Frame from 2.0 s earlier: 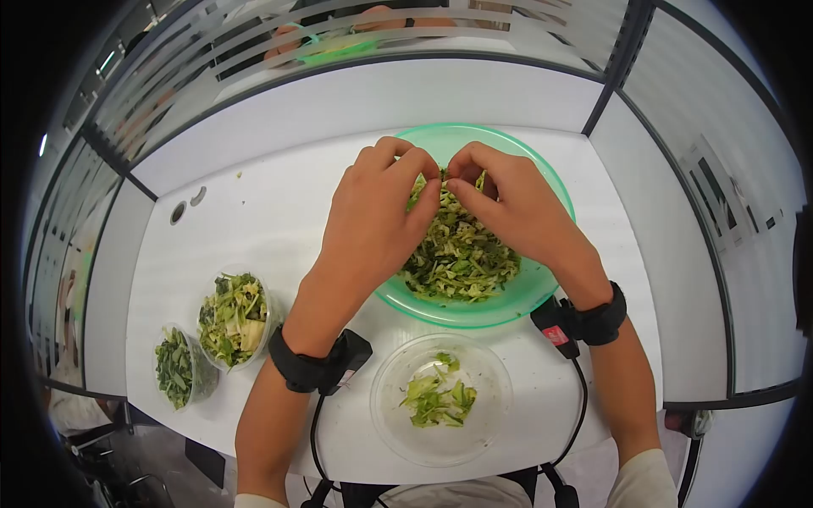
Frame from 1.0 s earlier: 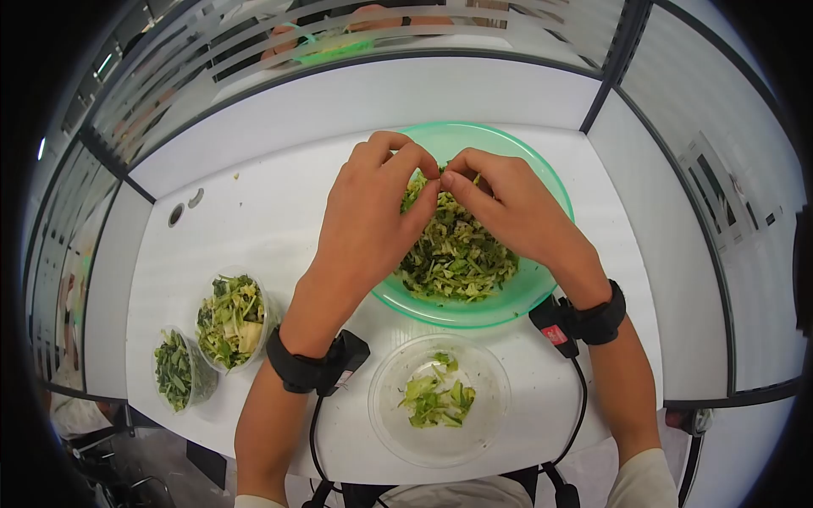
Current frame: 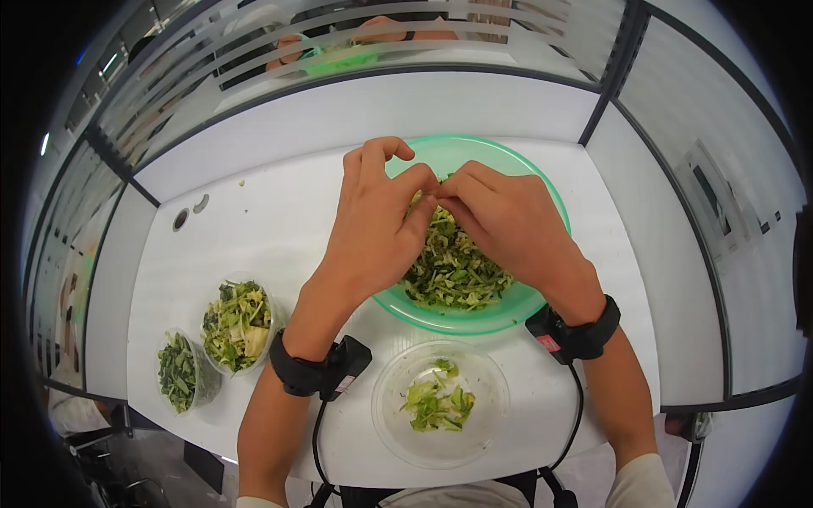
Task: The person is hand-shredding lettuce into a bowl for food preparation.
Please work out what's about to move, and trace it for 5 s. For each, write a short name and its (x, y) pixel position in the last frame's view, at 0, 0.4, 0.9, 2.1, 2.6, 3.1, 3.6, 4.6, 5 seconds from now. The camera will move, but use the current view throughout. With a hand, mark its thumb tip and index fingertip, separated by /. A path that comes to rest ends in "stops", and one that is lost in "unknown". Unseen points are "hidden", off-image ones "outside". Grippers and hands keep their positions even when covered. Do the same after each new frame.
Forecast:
left hand: (428, 203)/(427, 195) (423, 201)/(424, 205) (424, 198)/(433, 178) (426, 195)/(440, 180) (425, 199)/(428, 186) (439, 205)/(431, 196) stops
right hand: (451, 206)/(457, 198) (447, 211)/(453, 205) (453, 188)/(454, 193) (453, 188)/(451, 210) (450, 202)/(461, 195) (495, 166)/(492, 157) (491, 178)/(516, 205) (496, 209)/(494, 193) (480, 222)/(481, 210)

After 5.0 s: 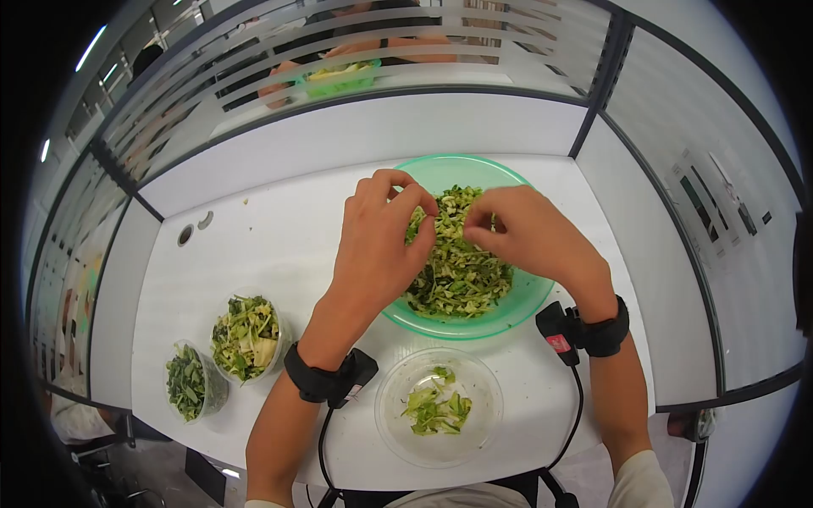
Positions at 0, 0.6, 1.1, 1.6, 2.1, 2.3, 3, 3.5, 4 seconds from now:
left hand: (424, 222)/(425, 212) (422, 221)/(424, 211) (422, 220)/(424, 210) (421, 220)/(428, 205) (423, 221)/(431, 203) (436, 230)/(444, 205) (430, 231)/(435, 218) (436, 214)/(432, 194) (426, 219)/(431, 203)
right hand: (474, 236)/(475, 226) (464, 223)/(468, 218) (476, 241)/(478, 226) (472, 228)/(458, 211) (465, 219)/(470, 216) (462, 220)/(465, 216) (465, 209)/(467, 204) (498, 248)/(489, 232) (476, 229)/(480, 224)

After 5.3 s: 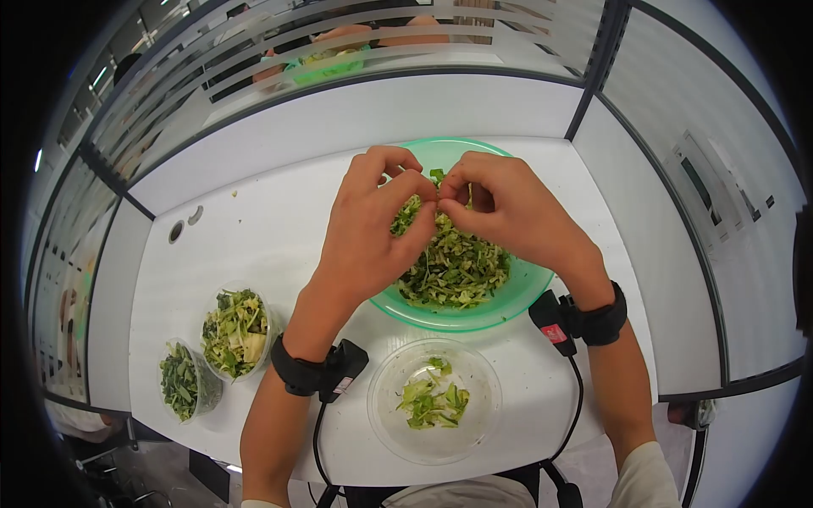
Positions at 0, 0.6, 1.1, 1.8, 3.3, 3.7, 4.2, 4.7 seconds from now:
small lettuce piece: (437, 202) (421, 188) hidden hidden hidden hidden hidden hidden
small lettuce piece: hidden hidden hidden (453, 206) (440, 199) (433, 203) (433, 198) (452, 187)
left hand: (426, 209)/(427, 198) (415, 199)/(410, 200) (412, 199)/(416, 174) (431, 220)/(445, 196) (425, 203)/(422, 191) (421, 210)/(416, 197) (421, 203)/(413, 193) (424, 196)/(434, 186)
right hand: (446, 210)/(452, 203) (438, 198)/(450, 196) (481, 271)/(485, 254) (461, 213)/(462, 213) (441, 202)/(445, 208) (441, 209)/(458, 206) (440, 199)/(453, 197) (451, 180)/(460, 214)

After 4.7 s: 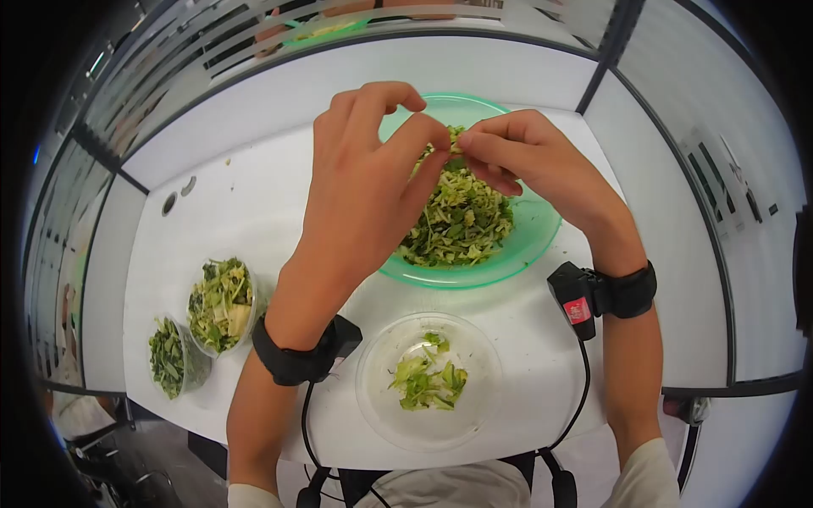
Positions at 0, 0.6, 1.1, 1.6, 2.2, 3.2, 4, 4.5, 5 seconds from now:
small lettuce piece: (455, 144) (437, 145) (430, 140) hidden hidden hidden hidden hidden hidden
left hand: (423, 153)/(434, 141) (419, 154)/(418, 141) (423, 139)/(432, 150) (416, 154)/(425, 133) (421, 172)/(431, 153) (401, 147)/(406, 128) (404, 147)/(408, 130) (396, 151)/(405, 132) (408, 155)/(414, 137)
right hand: (454, 136)/(463, 174) (448, 155)/(455, 150) (447, 138)/(453, 131) (470, 207)/(472, 191) (477, 209)/(476, 180) (435, 228)/(426, 187) (433, 232)/(431, 230) (423, 201)/(431, 196) (439, 151)/(444, 144)

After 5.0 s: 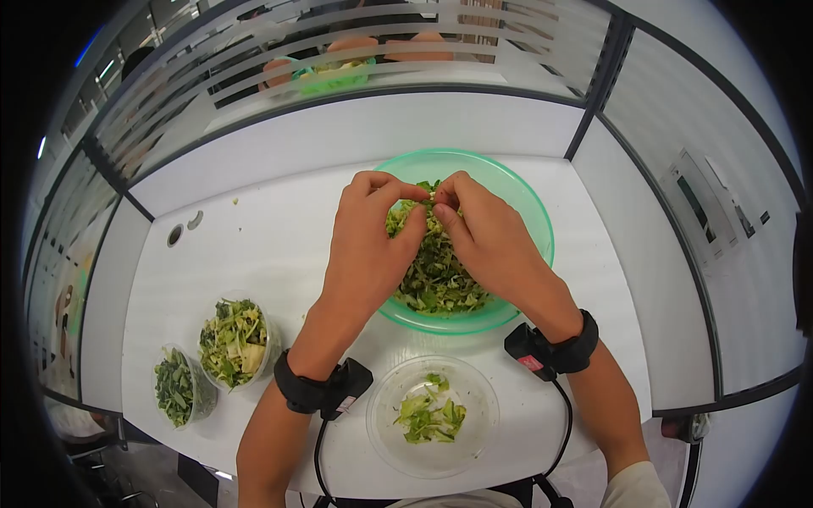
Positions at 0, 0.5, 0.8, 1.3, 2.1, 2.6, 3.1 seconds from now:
left hand: (412, 212)/(417, 195) (414, 212)/(410, 197) (405, 211)/(409, 177) (412, 217)/(414, 197) (419, 204)/(418, 193) (422, 204)/(418, 193) (420, 210)/(414, 202)

